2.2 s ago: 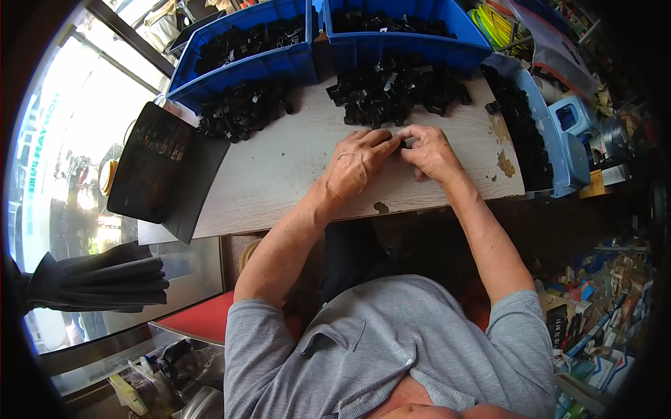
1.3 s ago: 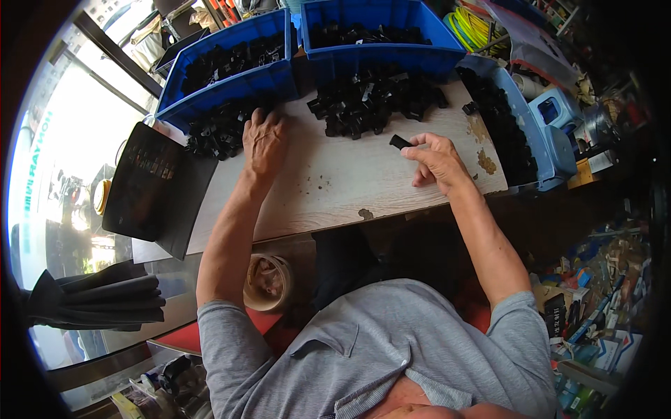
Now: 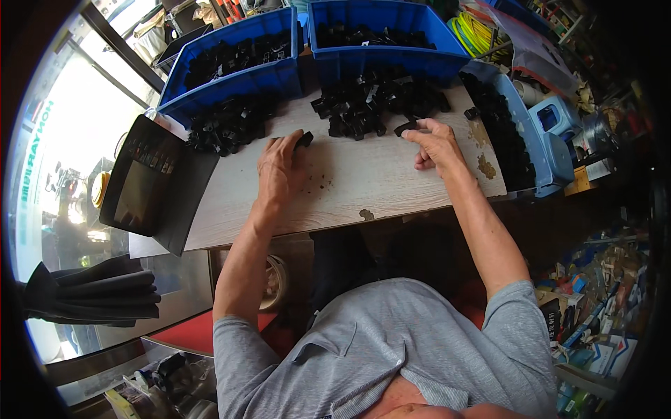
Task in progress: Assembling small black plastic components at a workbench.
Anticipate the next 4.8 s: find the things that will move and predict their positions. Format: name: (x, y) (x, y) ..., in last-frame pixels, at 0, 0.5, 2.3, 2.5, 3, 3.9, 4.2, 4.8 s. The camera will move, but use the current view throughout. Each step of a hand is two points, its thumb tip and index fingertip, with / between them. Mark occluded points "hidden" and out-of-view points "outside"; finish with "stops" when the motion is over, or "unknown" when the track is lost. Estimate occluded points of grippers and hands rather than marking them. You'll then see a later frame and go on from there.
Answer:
small black plastic insert: (305, 139) (377, 149) hidden hidden hidden hidden hidden hidden
black plastic housing: (407, 129) (384, 157) (406, 145) (471, 117) hidden hidden hidden hidden
small black plastic insert: hidden hidden hidden (286, 127) (317, 139) (305, 133) (303, 135) (309, 134)
left hand: (299, 149)/(299, 131) (369, 157)/(373, 139) (263, 137)/(263, 124) (285, 141)/(285, 128) (309, 151)/(313, 136) (296, 140)/(295, 136) (298, 139)/(295, 129) (304, 144)/(303, 132)
right hand: (405, 130)/(412, 125) (388, 166)/(387, 150) (409, 152)/(414, 148) (469, 123)/(471, 125) (422, 121)/(430, 111) (404, 146)/(412, 143) (401, 141)/(410, 129) (395, 143)/(400, 133)

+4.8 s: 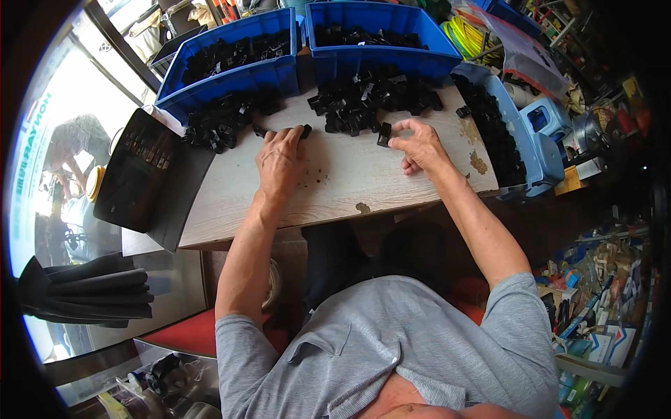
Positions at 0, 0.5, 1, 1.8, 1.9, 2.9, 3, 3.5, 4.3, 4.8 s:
small black plastic insert: (305, 131) (337, 146) (359, 143) hidden hidden hidden hidden hidden hidden hidden
black plastic housing: (385, 134) (368, 147) (368, 144) (381, 149) (382, 149) (392, 145) (409, 137) hidden hidden hidden
small black plastic insert: hidden hidden hidden hidden hidden hidden hidden hidden (298, 130) (338, 143)
black plastic housing: hidden hidden hidden hidden hidden (366, 128) (366, 128) (366, 128) (365, 129) (364, 144)
left hand: (300, 141)/(299, 129) (333, 153)/(330, 140) (356, 150)/(354, 137) (362, 155)/(377, 142) (362, 158)/(378, 143) (276, 130)/(266, 117) (275, 132)/(262, 121) (277, 130)/(275, 122) (291, 139)/(292, 127) (333, 153)/(332, 139)
right hand: (389, 140)/(393, 131) (372, 160)/(377, 159) (377, 155)/(372, 134) (378, 157)/(373, 147) (378, 157)/(373, 147) (392, 152)/(398, 145) (409, 141)/(415, 137) (440, 119)/(444, 114) (370, 132)/(372, 125) (368, 152)/(372, 141)

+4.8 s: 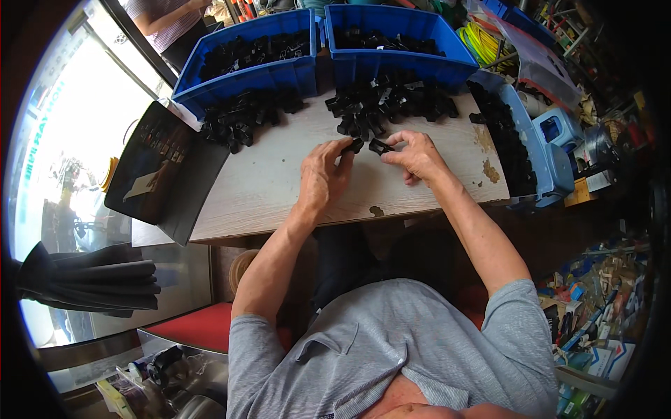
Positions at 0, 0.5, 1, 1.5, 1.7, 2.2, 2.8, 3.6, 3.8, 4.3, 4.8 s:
black plastic housing: (380, 148) (394, 151) (389, 155) (417, 143) (478, 122) hidden hidden hidden hidden hidden hidden
small black plastic insert: hidden hidden hidden hidden (305, 112) (310, 131) (329, 142) (378, 147) hidden hidden hidden
black plastic housing: hidden hidden hidden hidden hidden hidden (377, 141) (387, 146) (387, 148) (373, 154) (377, 154)
left hand: (349, 155)/(349, 141) (376, 158)/(387, 146) (368, 167)/(381, 148) (295, 117)/(297, 106) (300, 126)/(305, 114) (317, 142)/(314, 141) (322, 150)/(324, 138) (371, 154)/(374, 140) (372, 155)/(378, 142) (362, 155)/(369, 145) (360, 171)/(370, 150)
right hand: (384, 156)/(388, 145) (389, 162)/(384, 150) (388, 165)/(382, 152) (421, 148)/(425, 145) (476, 129)/(478, 130) (400, 128)/(405, 131) (383, 143)/(387, 148) (383, 157)/(379, 142) (384, 158)/(383, 148) (380, 160)/(379, 151) (380, 163)/(373, 151)

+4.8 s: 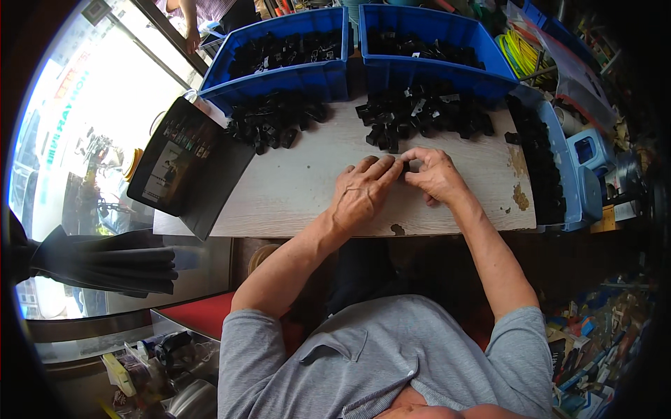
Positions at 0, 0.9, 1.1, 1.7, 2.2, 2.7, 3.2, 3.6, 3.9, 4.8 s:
black plastic housing: (406, 167) (460, 152) (515, 143) hidden hidden hidden hidden hidden hidden hidden
small black plastic insert: hidden hidden (333, 142) (323, 150) (311, 160) (369, 167) hidden hidden hidden hidden
black plastic housing: hidden hidden hidden hidden (454, 152) (445, 160) (435, 169) stops
left hand: (386, 183)/(399, 162) (300, 146)/(300, 129) (323, 151)/(328, 137) (320, 154)/(320, 142) (304, 172)/(308, 151) (364, 175)/(365, 160) (418, 174)/(429, 161) (421, 175)/(437, 162) (420, 177)/(437, 163) (414, 188)/(429, 167)
right hand: (408, 177)/(403, 163) (464, 160)/(468, 158) (513, 148)/(515, 151) (458, 130)/(469, 135) (450, 159)/(460, 165) (445, 171)/(446, 150) (432, 179)/(428, 167) stops

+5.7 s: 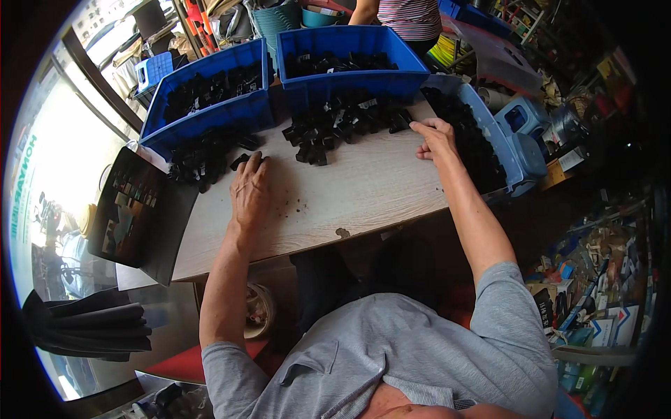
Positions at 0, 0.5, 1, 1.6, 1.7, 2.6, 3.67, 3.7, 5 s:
small black plastic insert: (259, 158) (271, 163) (295, 174) (356, 173) hidden hidden hidden hidden hidden
black plastic housing: (398, 125) (397, 128) (366, 165) (363, 169) (362, 171) (361, 174) hidden hidden hidden
small black plastic insert: (240, 161) (240, 161) (240, 161) (240, 161) (240, 161) (240, 161) (264, 168) (271, 168) (336, 172)
black plastic housing: hidden hidden hidden hidden hidden hidden (398, 129) (398, 129) (346, 169)
left hand: (260, 179)/(267, 157) (268, 174)/(269, 161) (292, 184)/(290, 167) (348, 178)/(353, 164) (349, 179)/(354, 164) (344, 194)/(353, 168) (263, 187)/(266, 170) (266, 188)/(269, 170) (334, 177)/(336, 165)
right hand: (412, 123)/(419, 124) (404, 130)/(410, 133) (365, 177)/(376, 178) (367, 179)/(362, 165) (368, 180)/(363, 166) (363, 182)/(359, 171) (439, 130)/(443, 129) (433, 130)/(437, 129) (345, 181)/(346, 174)

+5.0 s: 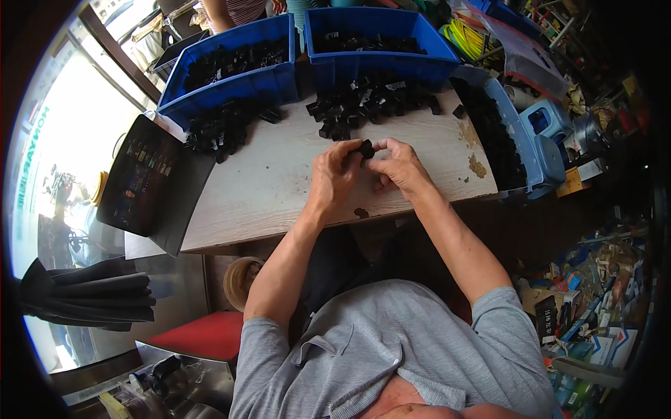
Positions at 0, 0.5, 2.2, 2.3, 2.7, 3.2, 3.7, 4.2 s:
black plastic housing: (368, 149) (358, 160) (361, 162) (362, 161) (361, 160) hidden hidden hidden
left hand: (356, 156)/(358, 144) (343, 168)/(355, 155) (339, 178)/(354, 158) (339, 179)/(354, 159) (337, 179)/(342, 155) (336, 177)/(339, 162) (337, 178)/(338, 161) (332, 169)/(332, 153)
right hand: (367, 160)/(368, 154) (363, 171)/(361, 158) (359, 172)/(355, 159) (358, 172)/(355, 159) (368, 167)/(370, 159) (470, 117)/(476, 117) (442, 104)/(449, 105) (444, 102)/(448, 108)

